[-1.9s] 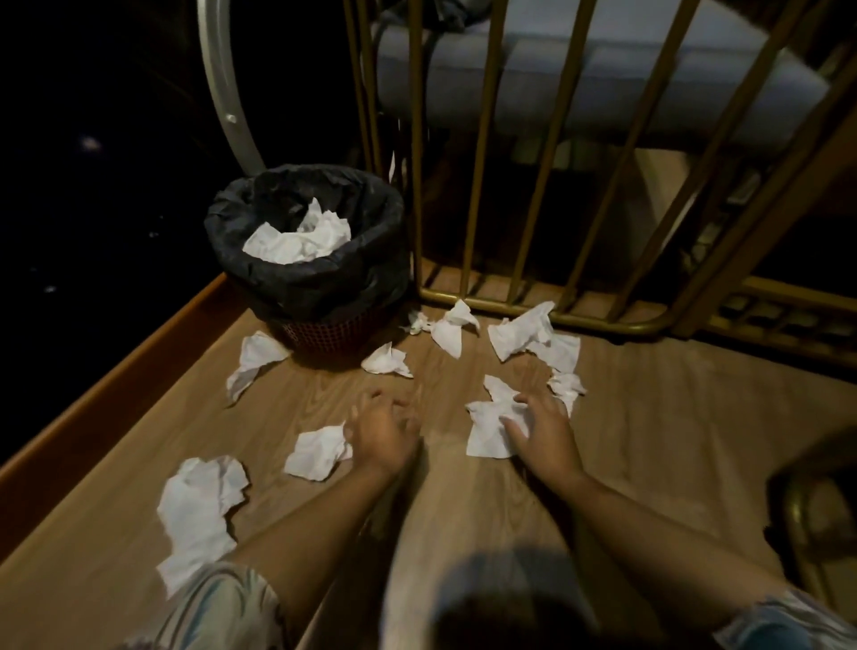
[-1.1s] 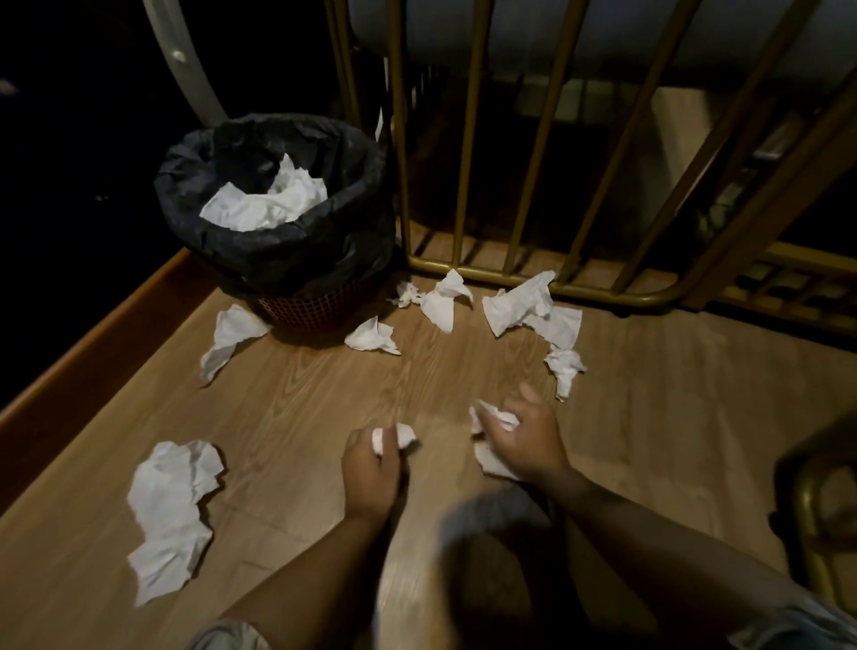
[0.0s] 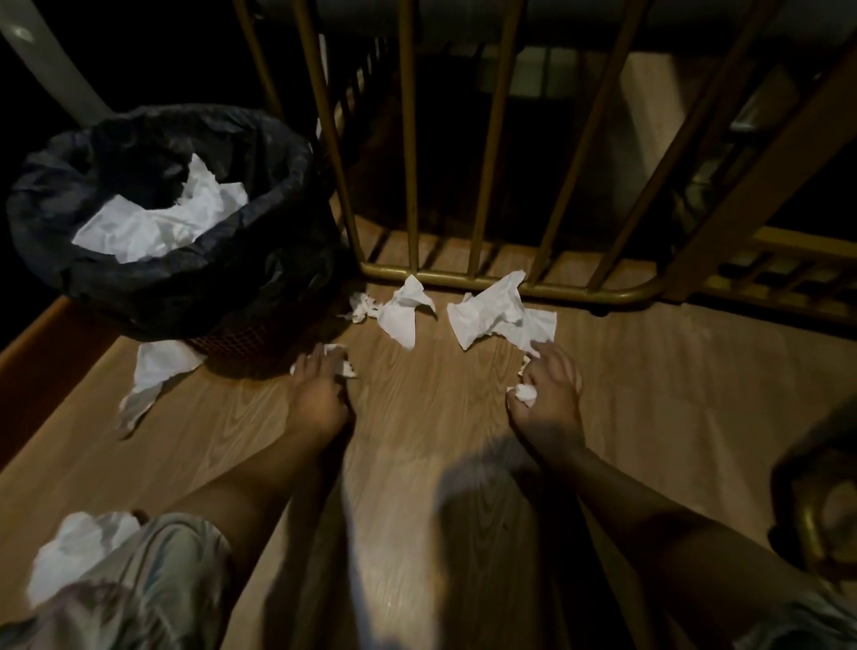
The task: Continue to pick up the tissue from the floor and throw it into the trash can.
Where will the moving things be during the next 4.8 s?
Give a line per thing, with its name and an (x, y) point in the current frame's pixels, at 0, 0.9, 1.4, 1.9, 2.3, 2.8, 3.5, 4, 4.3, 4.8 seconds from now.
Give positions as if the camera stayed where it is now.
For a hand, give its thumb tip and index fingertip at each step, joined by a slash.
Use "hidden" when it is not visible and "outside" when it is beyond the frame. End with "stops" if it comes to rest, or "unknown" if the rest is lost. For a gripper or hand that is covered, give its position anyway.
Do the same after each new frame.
crumpled white tissue: (524, 394) (524, 348) hidden hidden hidden hidden hidden hidden hidden hidden
crumpled white tissue: (335, 360) (393, 381) hidden hidden hidden hidden hidden hidden hidden hidden
crumpled white tissue: (404, 311) (404, 311) (411, 312) (407, 384) (364, 347) hidden hidden hidden hidden hidden
large white tissue: (495, 314) (495, 314) (486, 321) (495, 371) (460, 339) (454, 330) (383, 295) (167, 150) (60, 70) (178, 182)
small tissue scrap: (362, 307) (362, 307) (362, 307) (362, 307) (362, 307) (375, 329) (308, 350) (23, 169) outside hidden
left hand: (337, 394)/(334, 348) (398, 383)/(409, 363) (412, 363)/(402, 313) (420, 382)/(411, 384) (380, 342)/(367, 324) (379, 344)/(371, 321) (325, 344)/(323, 328) (22, 106)/(22, 132) outside outside
right hand: (508, 392)/(516, 377) (516, 353)/(510, 321) (490, 351)/(483, 307) (483, 389)/(485, 365) (446, 335)/(445, 328) (436, 313)/(436, 331) (357, 271)/(365, 304) (139, 61)/(162, 126) outside/(54, 24) (150, 174)/(160, 149)

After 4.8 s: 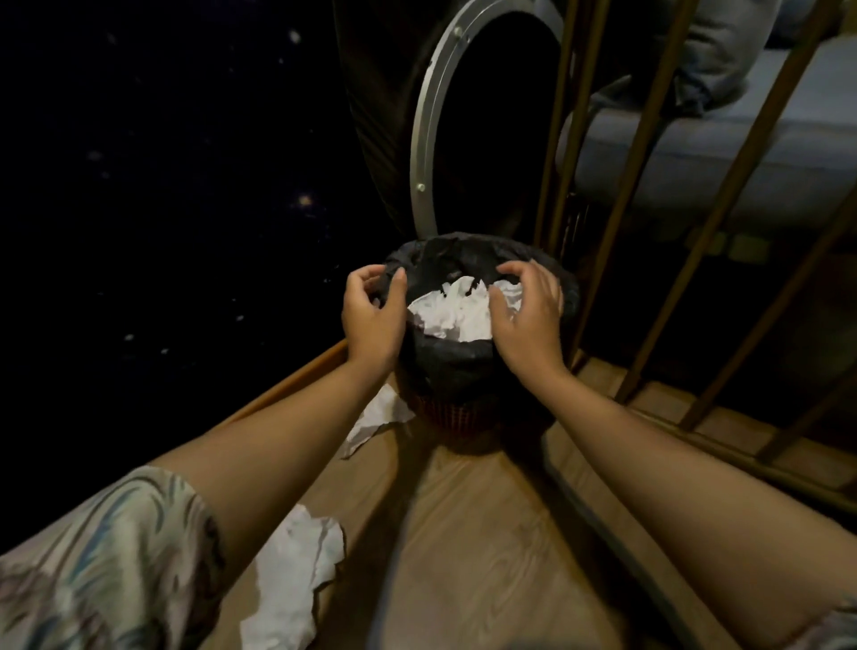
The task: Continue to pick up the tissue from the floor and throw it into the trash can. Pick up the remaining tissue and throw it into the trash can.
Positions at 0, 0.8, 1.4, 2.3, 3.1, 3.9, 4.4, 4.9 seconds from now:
large white tissue: (292, 576) (292, 576) (307, 551) (258, 604) (75, 597) hidden hidden hidden
long white tissue: (376, 415) (376, 415) (376, 415) (331, 457) (183, 617) hidden hidden hidden
crumpled white tissue: hidden outside outside outside outside outside outside (129, 647)
left hand: (400, 274)/(386, 270) (281, 495)/(294, 481) (342, 593)/(316, 536) (261, 604)/(262, 585) (75, 589)/(89, 562) outside outside outside
right hand: (492, 288)/(499, 273) (378, 456)/(366, 437) (362, 470)/(361, 440) (334, 479)/(325, 452) (192, 603)/(174, 598) outside outside outside

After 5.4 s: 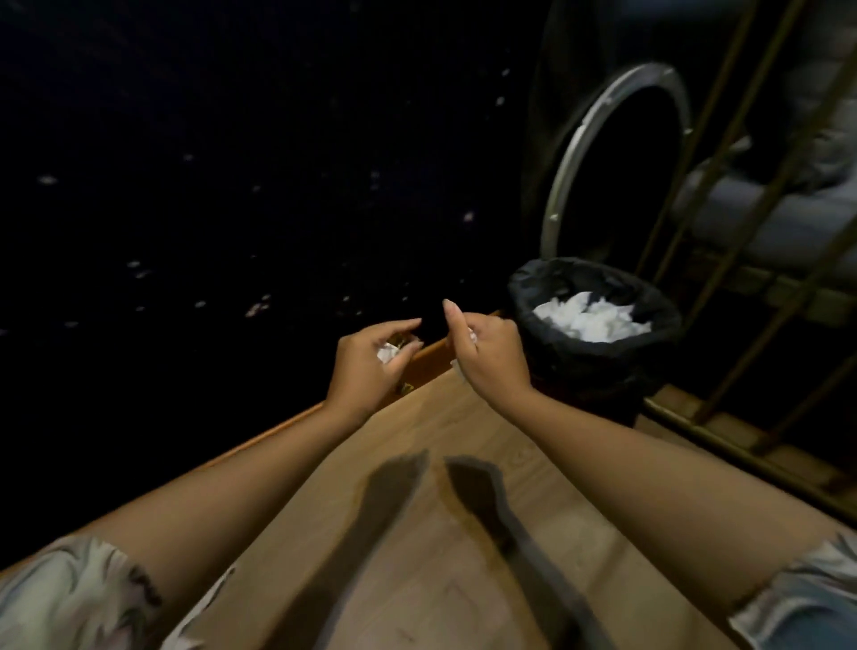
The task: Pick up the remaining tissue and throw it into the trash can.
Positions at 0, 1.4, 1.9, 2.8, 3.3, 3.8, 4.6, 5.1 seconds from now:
crumpled white tissue: (186, 568) (186, 568) (186, 568) (186, 568) (186, 568) (186, 568) (176, 608) outside
large white tissue: (194, 619) (194, 619) (194, 619) (194, 619) outside outside outside outside
left hand: (419, 345)/(418, 316) (552, 256)/(536, 238) (450, 307)/(452, 288) outside outside outside outside outside
right hand: (454, 305)/(458, 351) (665, 267)/(652, 262) (511, 296)/(509, 289) (152, 599)/(137, 582) outside outside outside/(158, 624) outside

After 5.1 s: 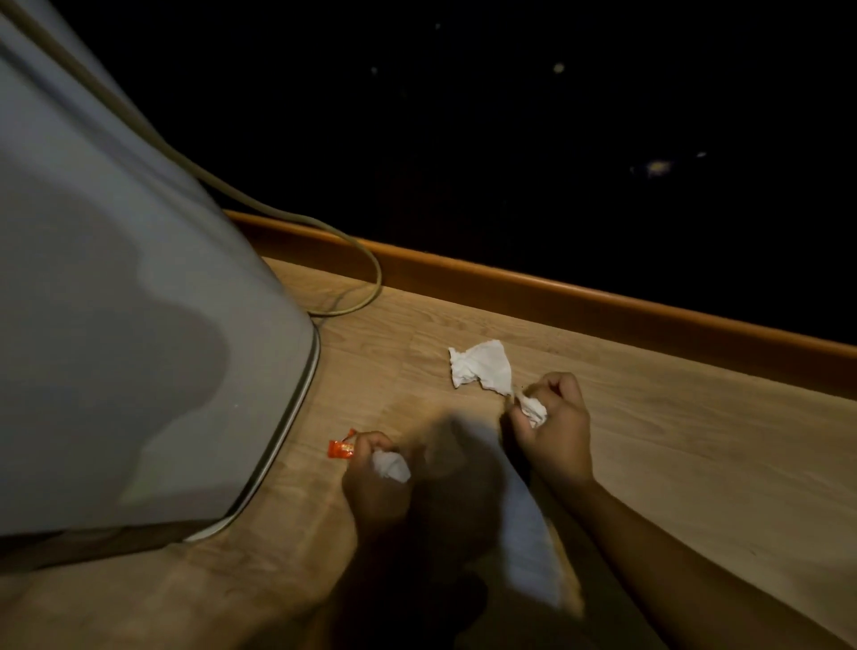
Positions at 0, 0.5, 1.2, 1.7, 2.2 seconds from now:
small white tissue: (482, 366) (459, 389) (666, 410) outside hidden
large white tissue: (391, 465) (374, 470) (574, 378) outside outside
left hand: (395, 473)/(386, 445) (401, 455)/(386, 436) (596, 367)/(586, 351) outside unknown
right hand: (512, 403)/(516, 403) (467, 410)/(458, 371) (633, 405)/(643, 375) outside unknown

